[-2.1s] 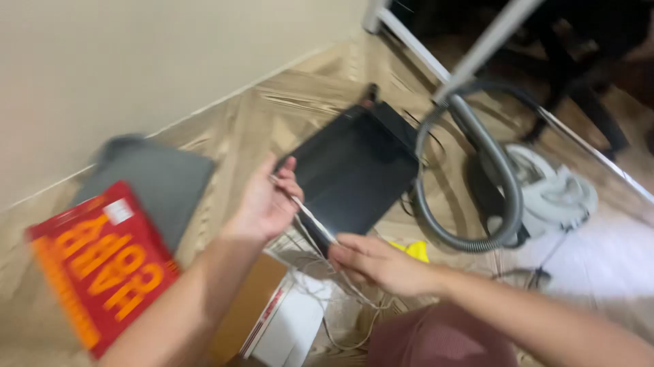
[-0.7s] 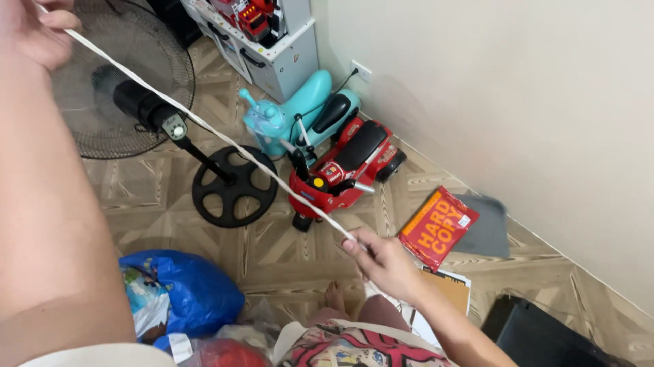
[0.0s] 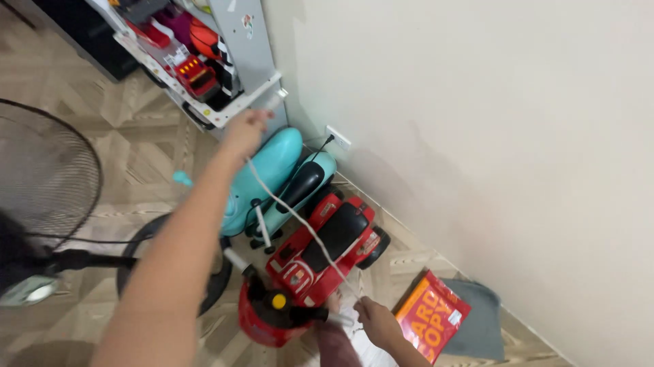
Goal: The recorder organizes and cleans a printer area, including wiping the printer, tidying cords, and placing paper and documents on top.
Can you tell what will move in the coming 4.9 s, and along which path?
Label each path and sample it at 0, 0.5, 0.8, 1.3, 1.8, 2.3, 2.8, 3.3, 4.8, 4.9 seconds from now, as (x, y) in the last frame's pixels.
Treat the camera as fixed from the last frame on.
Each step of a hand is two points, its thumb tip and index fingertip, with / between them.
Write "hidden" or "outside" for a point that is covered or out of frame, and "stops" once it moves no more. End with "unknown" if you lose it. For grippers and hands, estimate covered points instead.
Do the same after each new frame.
white extension cord: (301, 221) (312, 223) (305, 229) (301, 228) (302, 231) (329, 246) outside stops
left hand: (264, 112)/(271, 117) (305, 142)/(309, 146) (305, 142)/(311, 148) (303, 146)/(310, 152) (310, 144)/(315, 149) (346, 203)/(334, 191) (424, 361)/(425, 333) outside unknown
right hand: (354, 307)/(357, 311) (332, 231)/(335, 226) (310, 223)/(313, 217) (306, 218)/(308, 214) (311, 227)/(313, 225) (340, 262)/(347, 259) outside outside unknown

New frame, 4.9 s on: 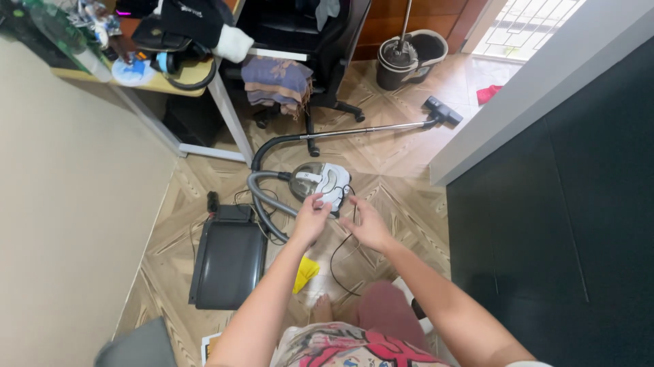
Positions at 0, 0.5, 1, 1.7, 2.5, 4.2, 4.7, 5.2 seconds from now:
vacuum cleaner wand with hose: (335, 134) (335, 134) (335, 134) (335, 134) (320, 143) (316, 270) (252, 167) (225, 160)
left hand: (329, 204)/(321, 194) (362, 111)/(352, 106) (354, 118)/(342, 121) (307, 150)/(300, 153) (304, 127)/(288, 106) (382, 325)/(368, 334) (280, 199)/(284, 203) (258, 201)/(261, 205)
right hand: (342, 220)/(352, 196) (376, 122)/(381, 107) (374, 130)/(372, 119) (335, 141)/(332, 131) (350, 139)/(342, 137) (299, 240)/(291, 248) (289, 170)/(279, 166) (340, 170)/(330, 169)

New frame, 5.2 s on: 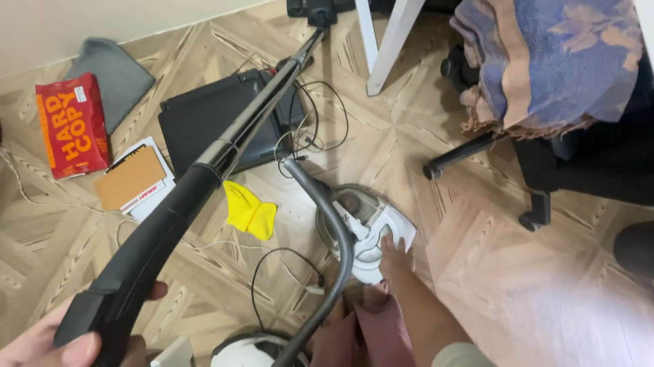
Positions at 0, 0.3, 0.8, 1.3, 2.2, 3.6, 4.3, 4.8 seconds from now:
vacuum cleaner wand with hose: (223, 153) (259, 209) hidden hidden hidden hidden hidden outside
left hand: (100, 334)/(154, 291) (202, 359)/(229, 312) outside outside/(454, 331) outside outside outside outside
right hand: (385, 259)/(383, 237) (345, 281)/(343, 260) unknown

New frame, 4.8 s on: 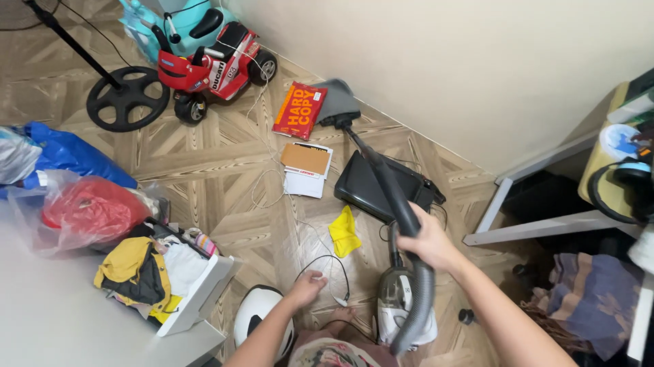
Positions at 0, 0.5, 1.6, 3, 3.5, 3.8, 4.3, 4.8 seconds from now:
vacuum cleaner wand with hose: (376, 163) (372, 102) (249, 141) (265, 165) (283, 154) (263, 151) (249, 167) (187, 159)
left hand: (326, 279)/(320, 274) (335, 262)/(331, 259) (256, 147)/(293, 152) (280, 151)/(282, 162) (291, 139)/(291, 148) (278, 139)/(279, 149) (251, 157)/(278, 161) (220, 208)/(235, 205)
right hand: (399, 240)/(396, 205) (379, 162)/(383, 147) (297, 204)/(300, 188) (315, 233)/(316, 205) (301, 216)/(307, 197) (306, 224)/(306, 193) (308, 234)/(308, 214) (231, 213)/(234, 197)

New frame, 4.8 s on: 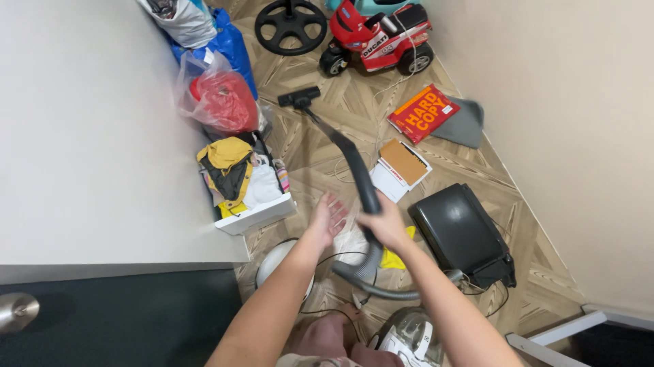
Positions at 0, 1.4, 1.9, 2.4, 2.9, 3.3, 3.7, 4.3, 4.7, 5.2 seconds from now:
vacuum cleaner wand with hose: (345, 145) (405, 218) (468, 290) outside outside outside outside outside outside outside
left hand: (327, 193)/(336, 196) (389, 200)/(396, 210) (448, 264)/(454, 274) outside outside outside outside outside outside (519, 366)/outside
right hand: (358, 217)/(364, 201) (468, 347)/(472, 315) outside outside outside outside outside outside outside outside

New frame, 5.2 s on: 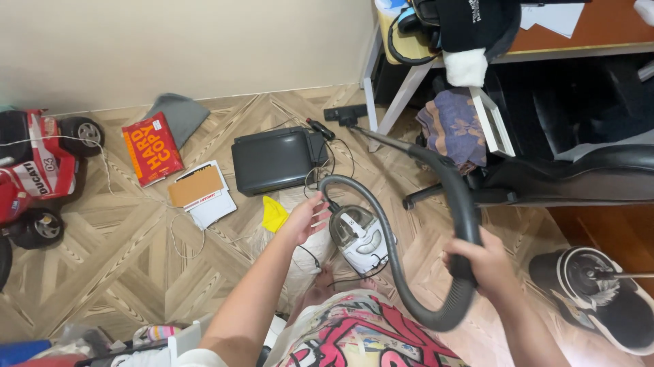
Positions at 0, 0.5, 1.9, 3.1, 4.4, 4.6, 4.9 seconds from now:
vacuum cleaner wand with hose: (417, 151) (404, 147) (412, 143) (456, 138) (286, 245) (296, 242) (314, 247)
left hand: (319, 193)/(325, 198) (315, 197)/(320, 200) (315, 204)/(318, 206) (372, 210)/(374, 213) (283, 239)/(288, 246) (295, 237)/(298, 244) (318, 238)/(319, 241)
right hand: (449, 242)/(450, 236) (435, 239)/(437, 234) (436, 230)/(438, 223) (494, 242)/(492, 225) (397, 246)/(380, 241) (371, 217)/(368, 228) (356, 225)/(360, 217)

